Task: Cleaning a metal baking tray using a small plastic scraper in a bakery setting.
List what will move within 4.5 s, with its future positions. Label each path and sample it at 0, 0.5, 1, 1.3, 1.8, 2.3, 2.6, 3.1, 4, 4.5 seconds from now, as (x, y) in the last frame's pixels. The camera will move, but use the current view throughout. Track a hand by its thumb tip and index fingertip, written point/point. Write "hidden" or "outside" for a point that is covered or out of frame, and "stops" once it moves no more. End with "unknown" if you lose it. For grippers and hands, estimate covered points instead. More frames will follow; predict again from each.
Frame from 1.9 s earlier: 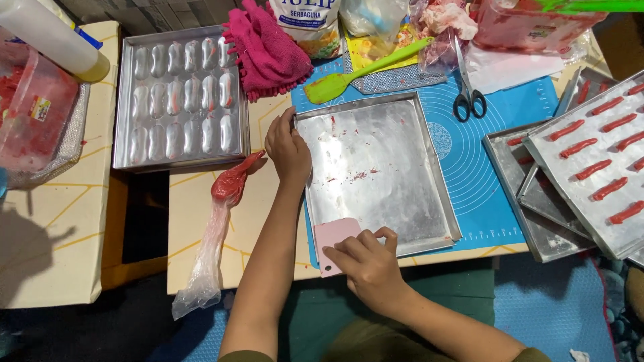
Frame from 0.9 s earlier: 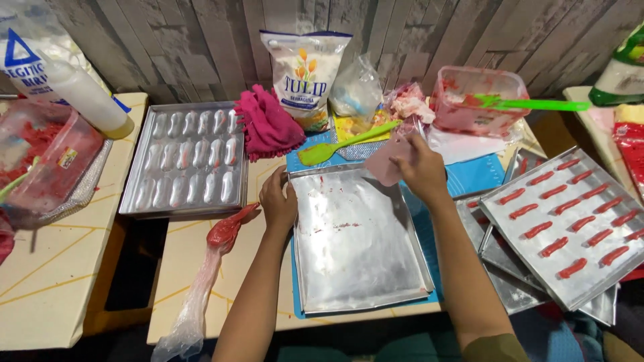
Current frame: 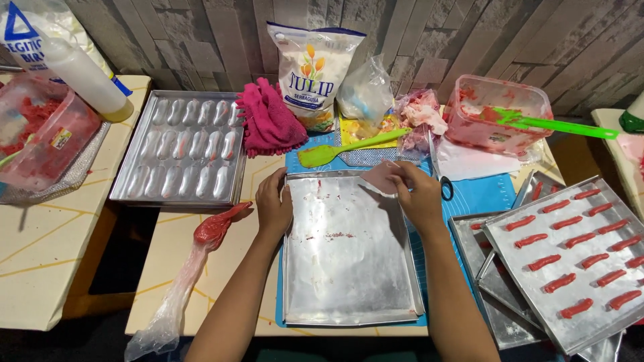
pink plastic scraper: (382, 178) (395, 180) (400, 193) (407, 187) (396, 191) (401, 189) (374, 194) (371, 197) (344, 173) (332, 173)
right hand: (388, 175)/(389, 165) (402, 167)/(410, 158) (407, 186)/(420, 174) (416, 179)/(429, 165) (403, 181)/(414, 166) (409, 180)/(419, 165) (381, 185)/(391, 167) (380, 184)/(382, 164) (350, 161)/(347, 139) (340, 165)/(323, 149)

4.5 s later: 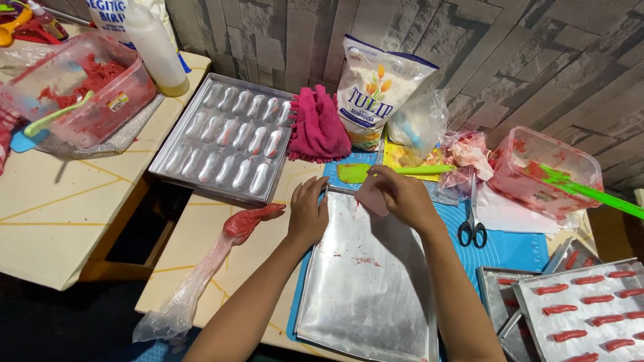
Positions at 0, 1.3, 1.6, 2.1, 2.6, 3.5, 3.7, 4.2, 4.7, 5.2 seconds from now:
pink plastic scraper: (373, 194) (373, 198) (354, 216) (359, 192) (347, 198) (337, 221) (336, 226) (360, 215) (363, 201) (351, 195)
left hand: (322, 198)/(327, 179) (321, 196)/(327, 179) (321, 197)/(326, 179) (320, 196)/(326, 178) (319, 195)/(325, 178) (313, 192)/(323, 172) stops
right hand: (383, 188)/(370, 168) (379, 187)/(379, 165) (360, 204)/(353, 184) (364, 195)/(374, 168) (356, 196)/(357, 173) (348, 216)/(341, 198) (342, 220)/(336, 202) (370, 208)/(367, 188) (375, 201)/(374, 188) (363, 193)/(366, 178)

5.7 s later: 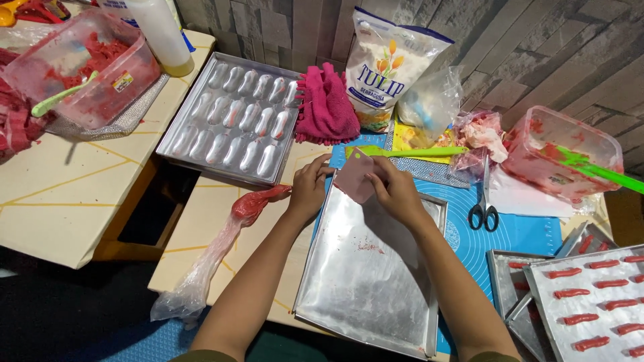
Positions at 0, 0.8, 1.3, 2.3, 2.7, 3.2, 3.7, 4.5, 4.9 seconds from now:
pink plastic scraper: (356, 176) (359, 173) (354, 177) (409, 187) (446, 275) (411, 262) (435, 268) (409, 204) (412, 204)
left hand: (321, 174)/(331, 155) (321, 176)/(332, 156) (320, 177)/(332, 157) (330, 175)/(335, 158) (327, 178)/(335, 162) (331, 188)/(335, 171) stops
right hand: (369, 175)/(367, 159) (372, 170)/(370, 162) (368, 176)/(364, 167) (426, 186)/(429, 163) (460, 285)/(486, 254) (424, 270)/(446, 243) (456, 279)/(477, 255) (428, 204)/(418, 172) (429, 203)/(428, 172)

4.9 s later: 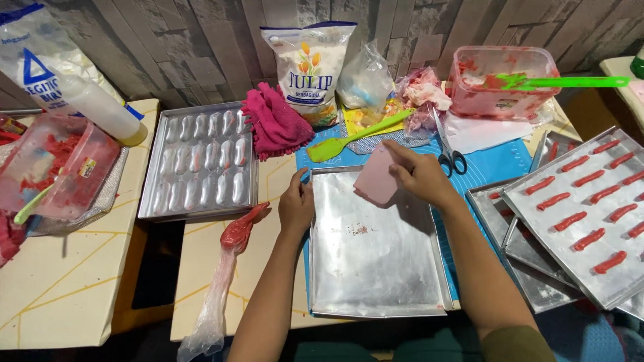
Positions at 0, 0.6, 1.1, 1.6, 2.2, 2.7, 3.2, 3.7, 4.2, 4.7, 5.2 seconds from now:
pink plastic scraper: (379, 174) (368, 180) (363, 177) (364, 172) (343, 215) (338, 224) (335, 219) (371, 192) (419, 229) (406, 231) (384, 234)
left hand: (307, 186)/(307, 170) (309, 185)/(308, 172) (312, 187)/(311, 172) (313, 188)/(311, 172) (311, 188)/(312, 173) (311, 189)/(313, 175) (311, 189)/(314, 175) (314, 190)/(314, 175) (320, 192)/(316, 175) (358, 262)/(329, 223) (380, 268)/(357, 220)
right hand: (394, 168)/(381, 141) (382, 173)/(376, 151) (374, 172)/(366, 151) (381, 166)/(372, 147) (362, 200)/(347, 205) (357, 209)/(343, 221) (356, 207)/(341, 216) (390, 182)/(381, 175) (438, 237)/(449, 207) (423, 240)/(436, 207) (399, 243)/(409, 211)

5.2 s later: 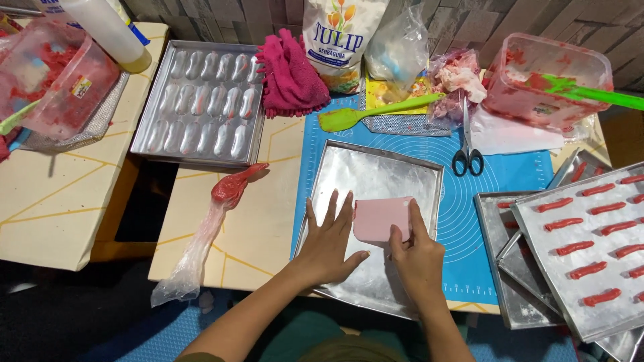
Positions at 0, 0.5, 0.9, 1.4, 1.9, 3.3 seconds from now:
pink plastic scraper: (382, 219) (381, 219) (394, 201) (479, 120) (528, 60) (481, 60)
left hand: (370, 252)/(358, 200) (366, 254)/(354, 206) (359, 233)/(356, 186) (349, 222)/(351, 218) (423, 132)/(426, 127) (455, 57)/(437, 57)
right hand: (395, 231)/(414, 201) (395, 228)/(411, 200) (415, 213)/(434, 189) (496, 140)/(517, 137) (527, 80)/(546, 73) (483, 84)/(485, 86)

